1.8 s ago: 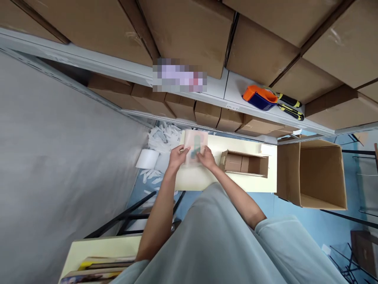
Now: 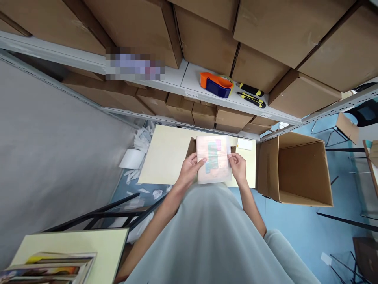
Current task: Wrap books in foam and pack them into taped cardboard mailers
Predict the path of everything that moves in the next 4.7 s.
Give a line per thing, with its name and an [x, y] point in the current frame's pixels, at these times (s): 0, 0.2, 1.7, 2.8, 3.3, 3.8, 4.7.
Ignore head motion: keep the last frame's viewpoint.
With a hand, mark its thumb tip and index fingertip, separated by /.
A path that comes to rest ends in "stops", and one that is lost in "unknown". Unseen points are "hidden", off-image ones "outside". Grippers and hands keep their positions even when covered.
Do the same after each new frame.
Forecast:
foam-wrapped pink book: [213, 159] [212, 159] [209, 149] [210, 156] [210, 156] hidden hidden
left hand: [208, 158]/[205, 155] [206, 157]/[204, 154] [197, 167]/[202, 165] [198, 166]/[199, 169] [209, 175]/[203, 169] [197, 153]/[197, 137] [196, 152]/[195, 153]
right hand: [229, 155]/[227, 156] [228, 155]/[227, 155] [220, 150]/[217, 147] [226, 152]/[223, 147] [225, 146]/[224, 140] [228, 152]/[226, 146] [227, 156]/[224, 159]

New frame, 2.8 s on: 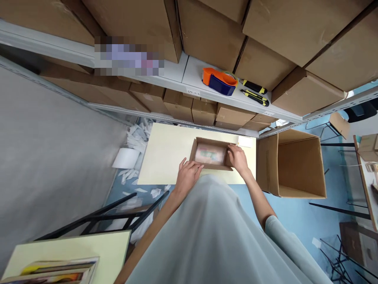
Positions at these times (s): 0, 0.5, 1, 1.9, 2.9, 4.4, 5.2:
orange and blue tape dispenser: [220, 81] [220, 81] [220, 81] [220, 81] [215, 81] [210, 167] [207, 182]
left hand: [202, 166]/[203, 169] [213, 174]/[207, 169] [200, 152]/[200, 137] [198, 152]/[197, 152] [213, 101]/[218, 96] [194, 161]/[196, 151] [195, 171]/[197, 173]
right hand: [230, 151]/[226, 146] [228, 144]/[226, 138] [231, 151]/[229, 144] [229, 154]/[227, 157] [220, 95]/[220, 83] [207, 179]/[209, 171] [204, 190]/[210, 191]

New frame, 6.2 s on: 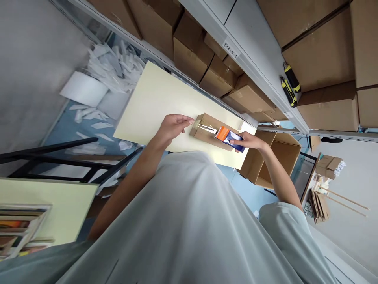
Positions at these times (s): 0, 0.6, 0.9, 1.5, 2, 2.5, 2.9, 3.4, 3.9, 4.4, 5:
orange and blue tape dispenser: [231, 139] [225, 136] [225, 135] [226, 137] [231, 144] [247, 151] [237, 148] [239, 151] [259, 111] [265, 45] [262, 50]
left hand: [195, 121]/[193, 121] [195, 122]/[192, 122] [201, 122]/[197, 123] [203, 125]/[202, 128] [199, 126]/[198, 125] [198, 126]/[196, 126] [199, 126]/[196, 126] [216, 131]/[213, 120] [259, 131]/[269, 119] [257, 78]/[267, 53] [190, 125]/[183, 112]
right hand: [229, 144]/[234, 147] [224, 140]/[230, 143] [223, 139]/[231, 144] [225, 143]/[230, 145] [232, 149]/[234, 150] [247, 154]/[248, 157] [239, 151]/[239, 151] [241, 153]/[242, 155] [262, 123]/[261, 117] [271, 56]/[271, 51] [248, 132]/[250, 124]

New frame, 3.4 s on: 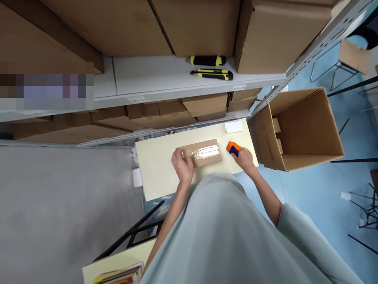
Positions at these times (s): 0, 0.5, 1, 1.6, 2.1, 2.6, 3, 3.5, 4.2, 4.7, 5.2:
orange and blue tape dispenser: [234, 150] [197, 112] [147, 63] [152, 66] stops
left hand: [189, 154]/[182, 147] [193, 137]/[189, 119] [163, 93]/[146, 68] [166, 165]/[159, 159] [197, 154]/[178, 152] [186, 152]/[182, 150] [198, 155]/[176, 150] [185, 158]/[178, 152] [187, 165]/[178, 161] [221, 148]/[222, 142] [226, 149]/[227, 145]
right hand: [233, 153]/[238, 153] [195, 124]/[197, 118] [143, 70]/[146, 64] [209, 135]/[211, 125] [206, 151]/[220, 139] [213, 145]/[219, 140] [205, 152]/[219, 139] [211, 152]/[214, 140] [217, 157]/[219, 152] [228, 134]/[226, 129] [227, 134]/[224, 132]

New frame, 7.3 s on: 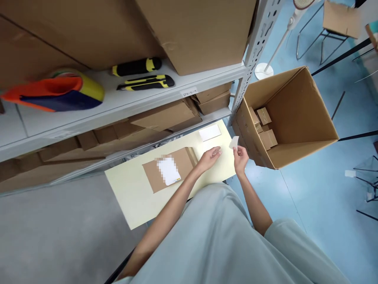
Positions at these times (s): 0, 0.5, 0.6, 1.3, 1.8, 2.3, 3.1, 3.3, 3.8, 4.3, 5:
white shipping label: [234, 143] [164, 175] [158, 182] [123, 223] [127, 199] [136, 197] [146, 208] [145, 197] [142, 194] [130, 194] [126, 199]
white label backing paper: hidden hidden hidden hidden hidden hidden [108, 218] [126, 206] [38, 239] outside hidden
left hand: [222, 152]/[222, 148] [150, 197]/[165, 195] [143, 203]/[159, 199] [59, 243]/[99, 226] [105, 249]/[124, 232] [110, 246]/[128, 234] [127, 223]/[135, 221] [119, 219]/[124, 216] unknown
right hand: [235, 147]/[234, 147] [162, 200]/[161, 195] [157, 204]/[154, 198] [96, 232]/[132, 218] [94, 212]/[131, 208] [119, 198]/[143, 198] [135, 212]/[142, 212] [145, 201]/[152, 200] [135, 210]/[145, 207] [116, 219]/[135, 212] [137, 224]/[144, 215]

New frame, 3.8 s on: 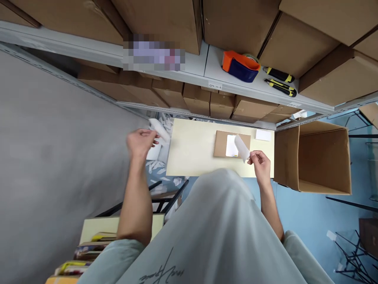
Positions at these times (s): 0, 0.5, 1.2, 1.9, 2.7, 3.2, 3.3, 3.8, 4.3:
white shipping label: [242, 148] [243, 143] [234, 145] [246, 155] [237, 154] [235, 147] [234, 146] stops
white label backing paper: [185, 138] [121, 122] hidden hidden hidden hidden hidden hidden hidden
right hand: [251, 153]/[250, 156] [248, 152]/[246, 155] [237, 164]/[236, 162] [255, 155]/[252, 159] [246, 161]/[244, 164] [240, 146]/[241, 149] [239, 145]/[239, 148] stops

